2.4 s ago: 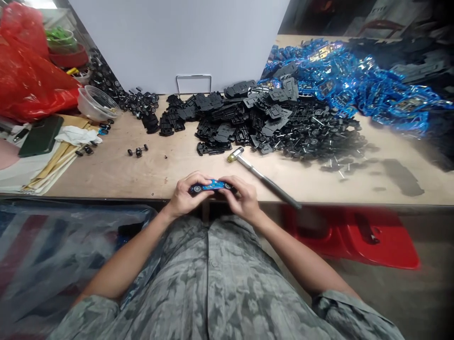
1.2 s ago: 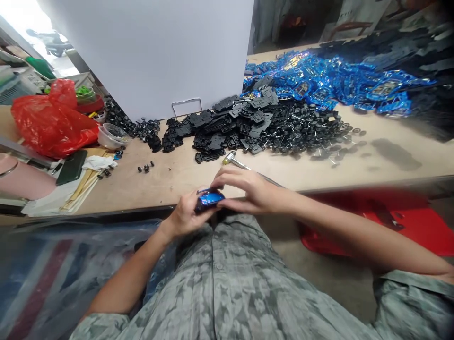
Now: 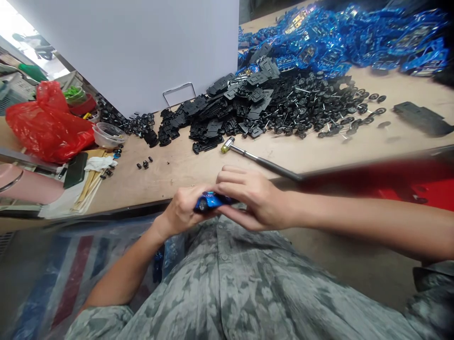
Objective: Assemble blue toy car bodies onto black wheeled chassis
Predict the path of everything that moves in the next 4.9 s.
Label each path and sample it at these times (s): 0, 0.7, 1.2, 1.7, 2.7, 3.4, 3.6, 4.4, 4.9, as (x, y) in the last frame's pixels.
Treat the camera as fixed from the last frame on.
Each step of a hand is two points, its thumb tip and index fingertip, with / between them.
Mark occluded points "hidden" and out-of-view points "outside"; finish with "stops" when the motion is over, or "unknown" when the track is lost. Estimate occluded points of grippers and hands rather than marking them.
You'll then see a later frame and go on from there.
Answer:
blue toy car with black chassis: (213, 200) (210, 202) (215, 201) (212, 198) (201, 177) stops
left hand: (220, 212)/(220, 193) (217, 215)/(219, 193) (221, 214)/(221, 193) (221, 212)/(217, 193) (206, 182)/(204, 175) (206, 179)/(203, 177) (206, 180)/(203, 176) stops
right hand: (218, 206)/(219, 207) (218, 208)/(220, 208) (221, 206)/(219, 204) (219, 204)/(214, 200) (217, 179)/(205, 174) (214, 177)/(203, 170) (216, 177)/(203, 175) (210, 173)/(213, 177) (206, 177)/(210, 176)

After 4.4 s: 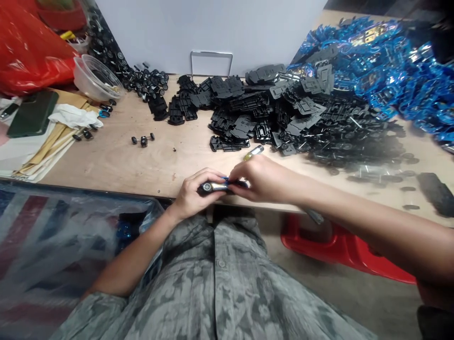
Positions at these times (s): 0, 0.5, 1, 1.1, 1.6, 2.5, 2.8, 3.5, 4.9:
blue toy car with black chassis: (222, 187) (218, 187) (214, 188) (212, 187) (222, 187) (222, 185) (221, 185) (224, 176) (214, 191)
left hand: (225, 193)/(224, 184) (224, 193)/(223, 183) (224, 194)/(222, 184) (223, 193)/(221, 184) (223, 194)/(223, 184) (221, 195)/(220, 191) (222, 193)/(219, 192) (219, 184)/(206, 160) (224, 194)/(226, 186)
right hand: (231, 186)/(232, 190) (224, 188)/(229, 187) (220, 186)/(227, 185) (219, 185)/(228, 185) (235, 198)/(225, 189) (235, 196)/(223, 186) (233, 194)/(223, 183) (229, 185)/(228, 176) (224, 195)/(215, 187)

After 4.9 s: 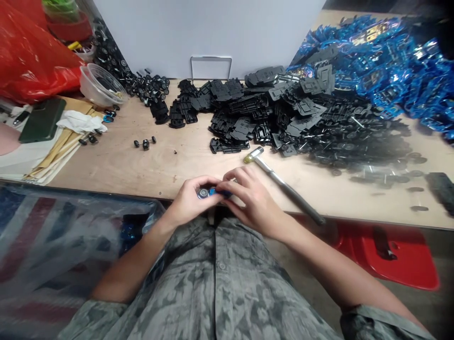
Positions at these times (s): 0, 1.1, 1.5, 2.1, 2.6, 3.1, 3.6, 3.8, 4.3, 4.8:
blue toy car with black chassis: (214, 192) (225, 193) (225, 193) (231, 194) (231, 203) (234, 192) (224, 188) (221, 187) (211, 187) (220, 194)
left hand: (223, 195)/(225, 187) (227, 196)/(228, 188) (228, 196)/(227, 190) (227, 204)/(233, 187) (219, 211)/(220, 194) (233, 199)/(223, 180) (224, 193)/(219, 182) (219, 189)/(216, 178) (224, 195)/(218, 163) (217, 201)/(223, 188)
right hand: (223, 196)/(214, 188) (233, 201)/(231, 189) (235, 199)/(230, 189) (238, 203)/(237, 185) (244, 219)/(243, 197) (246, 205)/(247, 193) (234, 197)/(232, 191) (228, 196)/(230, 189) (227, 190)/(226, 186) (235, 200)/(228, 192)

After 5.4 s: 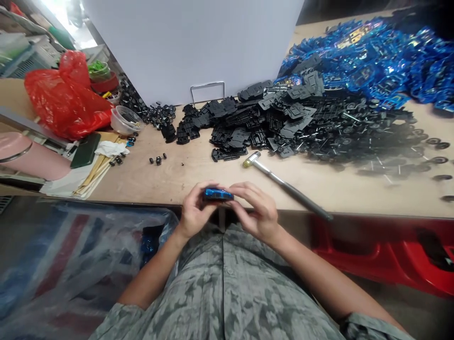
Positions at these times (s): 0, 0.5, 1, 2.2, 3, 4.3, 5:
blue toy car with black chassis: (218, 195) (229, 202) (226, 201) (216, 184) (214, 188) (219, 193) (225, 193)
small mallet with yellow tip and black grip: (286, 185) (286, 185) (286, 185) (282, 188) (270, 198) (291, 193) (286, 183)
left hand: (220, 200)/(220, 187) (231, 205)/(240, 195) (231, 207)/(234, 201) (217, 197)/(222, 184) (212, 199)/(215, 190) (216, 204)/(220, 190) (226, 196)/(227, 190)
right hand: (231, 199)/(225, 192) (235, 206)/(235, 207) (236, 205)/(234, 204) (289, 207)/(285, 199) (271, 226)/(268, 203) (296, 214)/(291, 191) (231, 197)/(231, 190)

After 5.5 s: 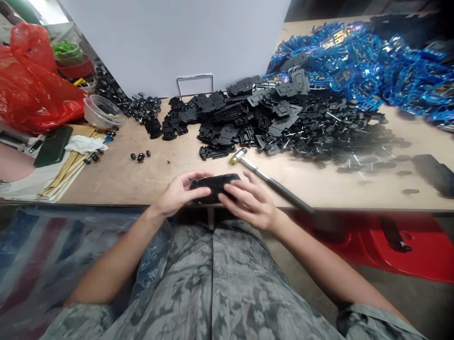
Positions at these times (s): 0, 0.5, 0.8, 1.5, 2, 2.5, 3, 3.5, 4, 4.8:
blue toy car with black chassis: (215, 188) (222, 197) (224, 202) (223, 200) (221, 190) (210, 192) (209, 191) (210, 193) (204, 193) (204, 191)
small mallet with yellow tip and black grip: (270, 181) (270, 181) (270, 181) (270, 181) (270, 181) (270, 181) (270, 181) (273, 185) (257, 218) (255, 211)
left hand: (211, 192)/(211, 179) (214, 202)/(215, 189) (217, 204)/(228, 195) (215, 201)/(228, 193) (217, 200)/(225, 179) (213, 200)/(214, 184) (215, 199)/(209, 188) (210, 202)/(217, 187) (210, 203)/(207, 183) (209, 201)/(199, 185)
right hand: (233, 203)/(220, 201) (240, 203)/(232, 196) (238, 207)/(229, 198) (234, 210)/(230, 193) (232, 195)/(228, 191) (221, 192)/(220, 180) (216, 194)/(217, 189) (280, 193)/(284, 194) (270, 239)/(262, 218) (260, 228)/(254, 207)

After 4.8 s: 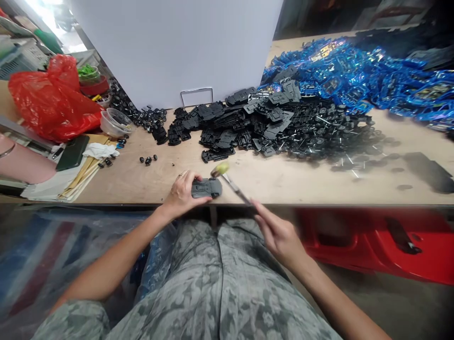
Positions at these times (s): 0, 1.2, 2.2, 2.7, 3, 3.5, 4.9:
blue toy car with black chassis: (206, 189) (205, 188) (205, 189) (206, 190) (207, 189) (205, 186) (223, 194)
small mallet with yellow tip and black grip: (252, 205) (268, 213) (255, 215) (259, 207) (260, 203) (276, 198) (278, 179)
left hand: (210, 198)/(200, 183) (209, 197)/(199, 184) (210, 196)/(200, 185) (210, 197)/(201, 184) (211, 197)/(202, 185) (211, 193)/(203, 182) (218, 195)/(218, 189)
right hand: (258, 220)/(251, 200) (272, 233)/(267, 212) (263, 227)/(256, 206) (263, 216)/(255, 197) (265, 216)/(257, 198) (282, 212)/(274, 193) (228, 200)/(228, 195)

